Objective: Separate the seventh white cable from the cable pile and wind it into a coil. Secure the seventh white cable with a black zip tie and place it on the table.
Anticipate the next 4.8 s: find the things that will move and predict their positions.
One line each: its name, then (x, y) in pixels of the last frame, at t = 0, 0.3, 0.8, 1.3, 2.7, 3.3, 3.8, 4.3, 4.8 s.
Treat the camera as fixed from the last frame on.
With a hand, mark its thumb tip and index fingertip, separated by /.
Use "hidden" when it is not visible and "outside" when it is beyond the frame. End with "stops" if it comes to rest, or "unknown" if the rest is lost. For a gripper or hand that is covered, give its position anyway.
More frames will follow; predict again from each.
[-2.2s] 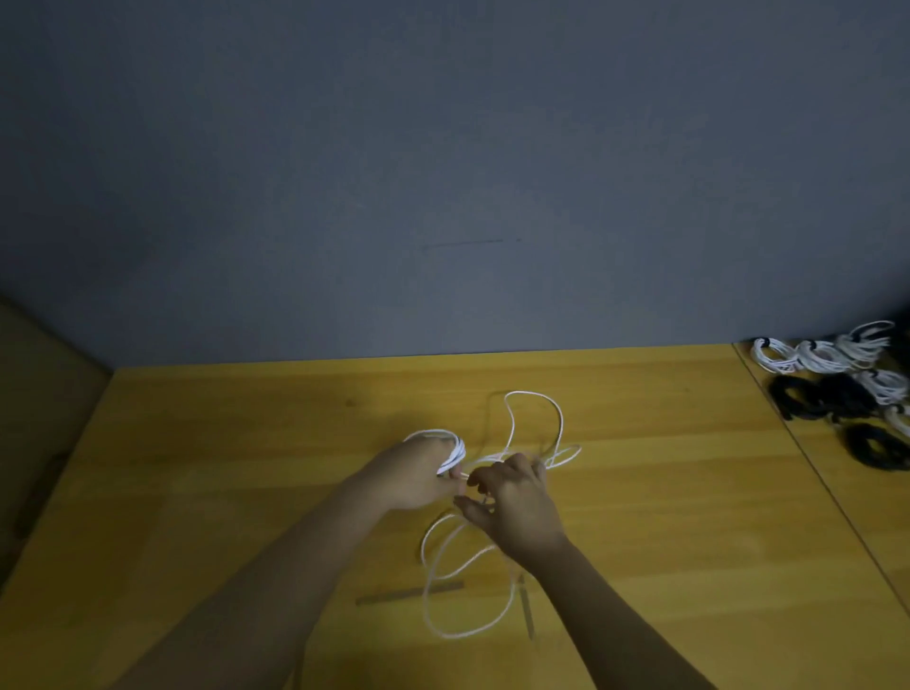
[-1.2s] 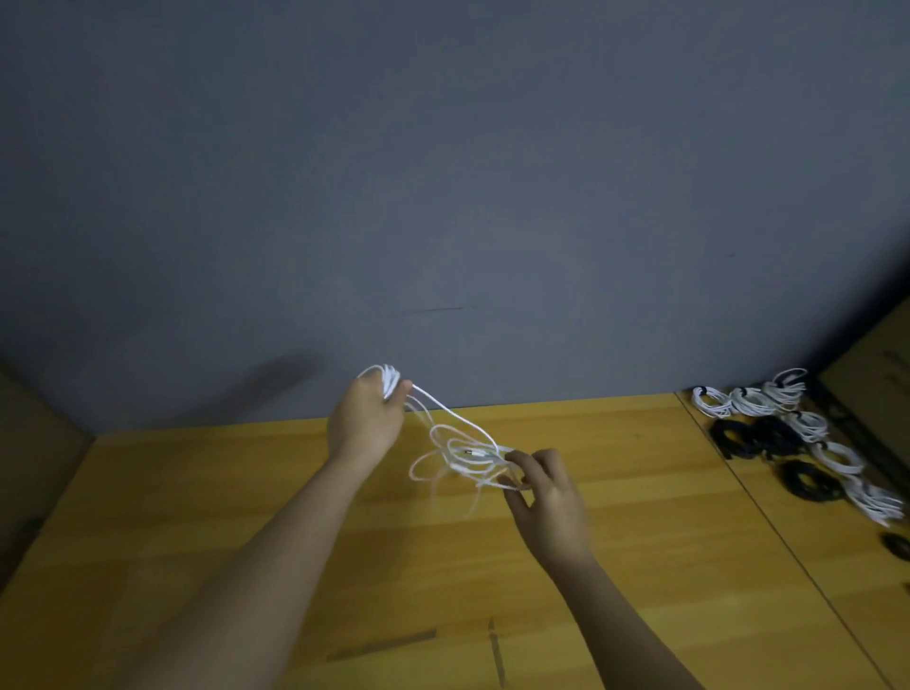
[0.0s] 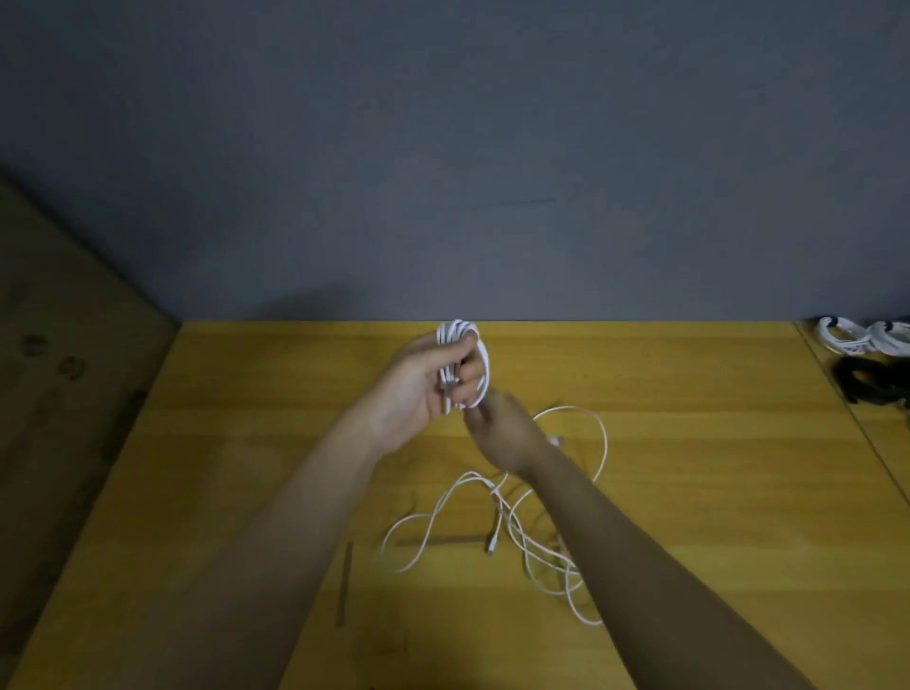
white cable: (464, 364) (402, 386) (378, 471) (410, 517) outside outside outside outside outside
left hand: (481, 339)/(469, 352) (416, 377)/(418, 382) (386, 404)/(388, 475) (431, 434)/(424, 506) outside outside outside outside outside
right hand: (459, 393)/(450, 395) (405, 480)/(424, 478) (383, 465)/(396, 456) (414, 470)/(420, 488) outside outside outside outside outside

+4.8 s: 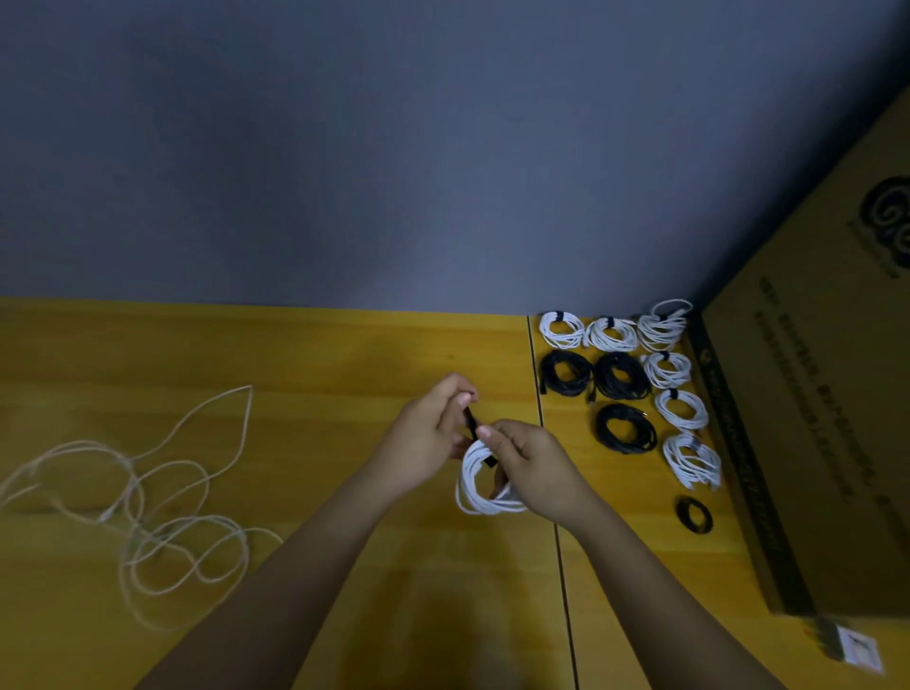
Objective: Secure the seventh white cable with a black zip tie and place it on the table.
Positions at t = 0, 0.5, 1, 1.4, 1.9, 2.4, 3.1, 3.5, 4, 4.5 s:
white cable: (486, 479) (455, 451) (445, 441) (454, 451) (445, 417) (443, 421) (452, 417) (454, 414) (475, 431) (470, 453)
black cable tie: (471, 423) (434, 388) (456, 406) (469, 412) (455, 383) (447, 384) (455, 383) (461, 379) (483, 380) (475, 409)
left hand: (465, 392)/(480, 402) (455, 400)/(457, 378) (458, 409)/(472, 396) (468, 414)/(485, 395) (452, 376)/(471, 364) (445, 380)/(463, 367) (459, 367)/(481, 353) (472, 367)/(488, 349) (488, 384)/(501, 382) (487, 411)/(497, 368)
right hand: (479, 428)/(487, 461) (475, 399)/(471, 411) (477, 388)/(470, 402) (488, 389)/(478, 406) (483, 403)/(466, 398) (476, 400)/(471, 401) (492, 392)/(476, 383) (490, 376)/(484, 382) (507, 345)/(502, 356) (490, 373)/(488, 380)

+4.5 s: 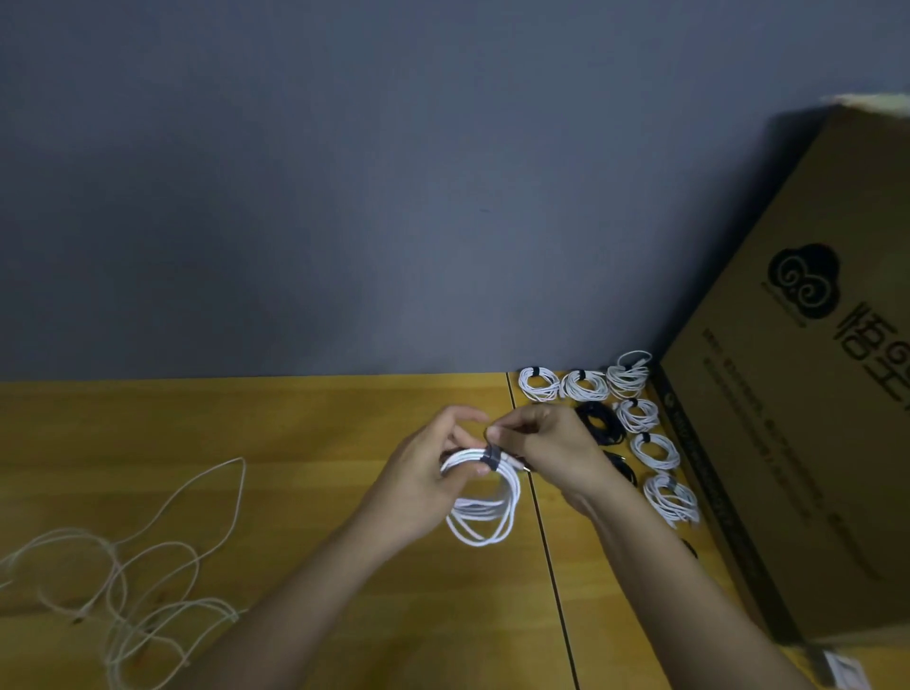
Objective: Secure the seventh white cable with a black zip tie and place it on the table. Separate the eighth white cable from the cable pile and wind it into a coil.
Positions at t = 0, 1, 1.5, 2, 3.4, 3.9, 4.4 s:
white cable: (482, 497) (537, 501) (599, 532) (598, 508) (610, 527) stops
black cable tie: (492, 455) (548, 470) (610, 505) hidden (597, 511) stops
white cable: (125, 583) (125, 583) (125, 583) (125, 583) (104, 536) (129, 541) (144, 535)
left hand: (485, 463)/(493, 422) (543, 474)/(540, 469) (539, 498)/(531, 490) (468, 492)/(464, 486) (60, 560)/(76, 539) (160, 538)/(169, 535) (183, 498)/(194, 493)
right hand: (485, 428)/(484, 434) (562, 487)/(555, 460) (618, 511)/(626, 494) (579, 506)/(585, 507) (219, 507)/(222, 514) (262, 529)/(266, 522) (273, 516)/(288, 506)

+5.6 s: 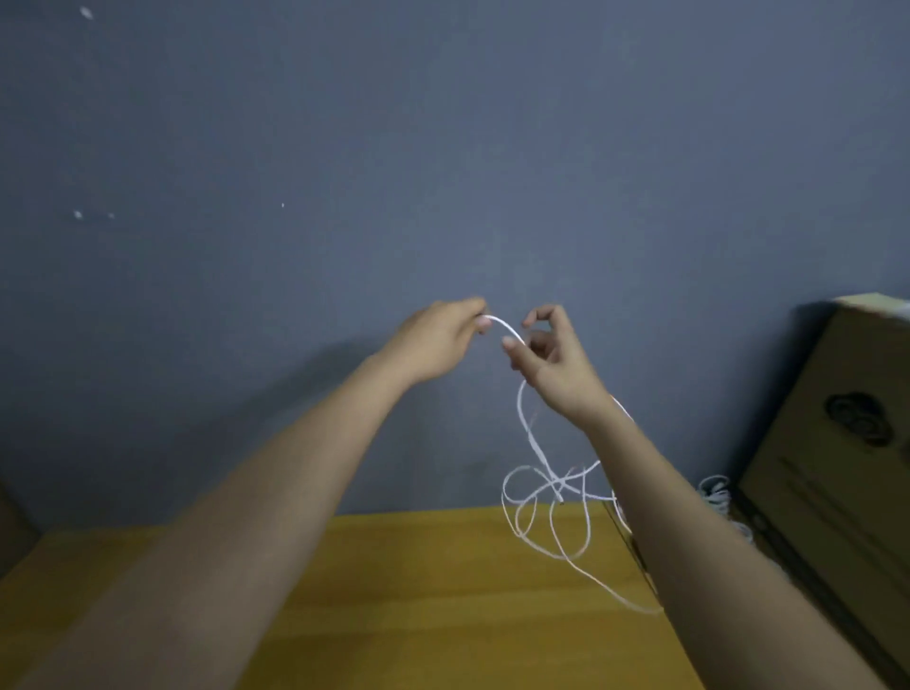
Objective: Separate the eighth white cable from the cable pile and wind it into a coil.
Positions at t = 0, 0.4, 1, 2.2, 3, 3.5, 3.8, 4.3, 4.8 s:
white cable: (552, 477) (524, 463) (472, 529) (439, 599) (430, 578) (432, 592) (435, 609) (446, 607) (434, 602)
left hand: (481, 316)/(474, 329) (461, 312)/(470, 327) (465, 424)/(458, 466) (437, 427)/(451, 432) (441, 535)/(419, 549) (454, 512)/(422, 545) (436, 458)/(434, 474) (460, 519)/(439, 568) (442, 524)/(429, 564)
right hand: (515, 338)/(527, 332) (548, 359)/(534, 376) (481, 417)/(502, 424) (484, 620)/(472, 600) (501, 542)/(501, 524) (494, 499)/(479, 512) (432, 547)/(423, 554) (463, 511)/(461, 525) (439, 548)/(438, 554)

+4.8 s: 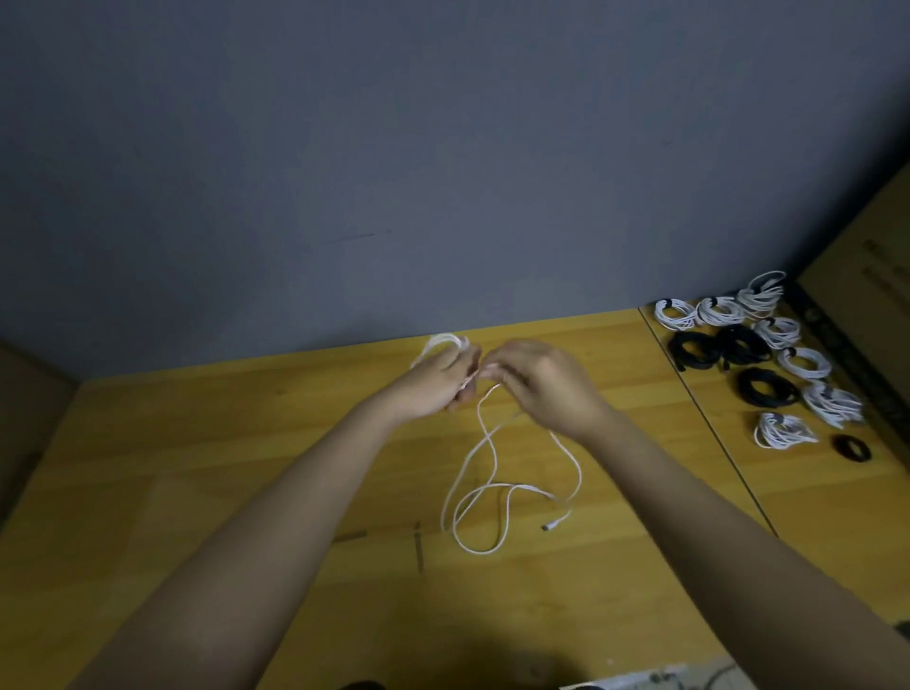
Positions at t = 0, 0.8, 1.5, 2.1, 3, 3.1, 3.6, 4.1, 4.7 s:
white cable: (486, 427) (491, 387) (471, 403) (443, 357) (455, 407) (482, 419) (434, 359) (463, 382) (470, 435)
left hand: (478, 343)/(468, 385) (493, 353)/(479, 405) (478, 378)/(463, 416) (474, 350)/(477, 365) (490, 387)/(478, 437) (498, 390)/(491, 441) (477, 344)/(466, 388) (458, 339)/(471, 376) (475, 385)/(470, 446)
right hand: (480, 369)/(478, 374) (507, 350)/(512, 357) (511, 377)/(508, 380) (465, 438)/(468, 456) (497, 422)/(495, 420) (510, 392)/(510, 392) (473, 467)/(473, 467) (465, 447)/(461, 459) (487, 411)/(487, 420)

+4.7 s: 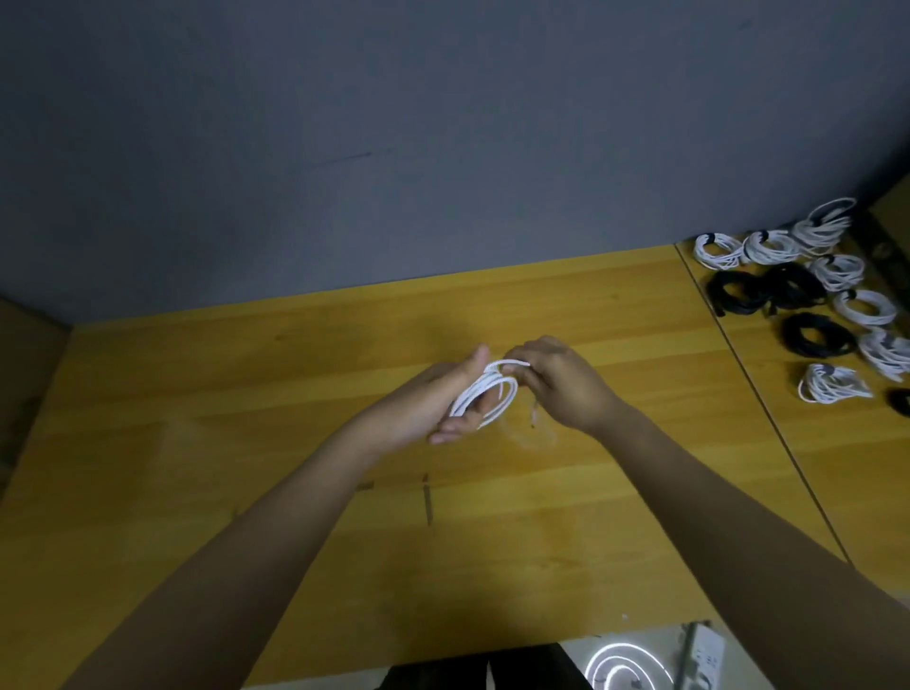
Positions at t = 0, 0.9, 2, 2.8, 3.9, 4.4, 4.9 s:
white cable: (483, 393) (435, 377) (446, 315) (459, 339) (430, 362) (480, 403) (454, 329)
left hand: (490, 337)/(483, 408) (483, 407)/(441, 407) (470, 307)/(469, 338) (486, 320)/(468, 354) (486, 388)/(440, 398) (510, 408)/(465, 418) (484, 309)/(482, 340)
right hand: (503, 364)/(502, 374) (595, 398)/(562, 370) (559, 323)/(539, 318) (513, 350)/(502, 367) (507, 398)/(503, 382) (528, 367)/(521, 370) (474, 400)/(462, 383)

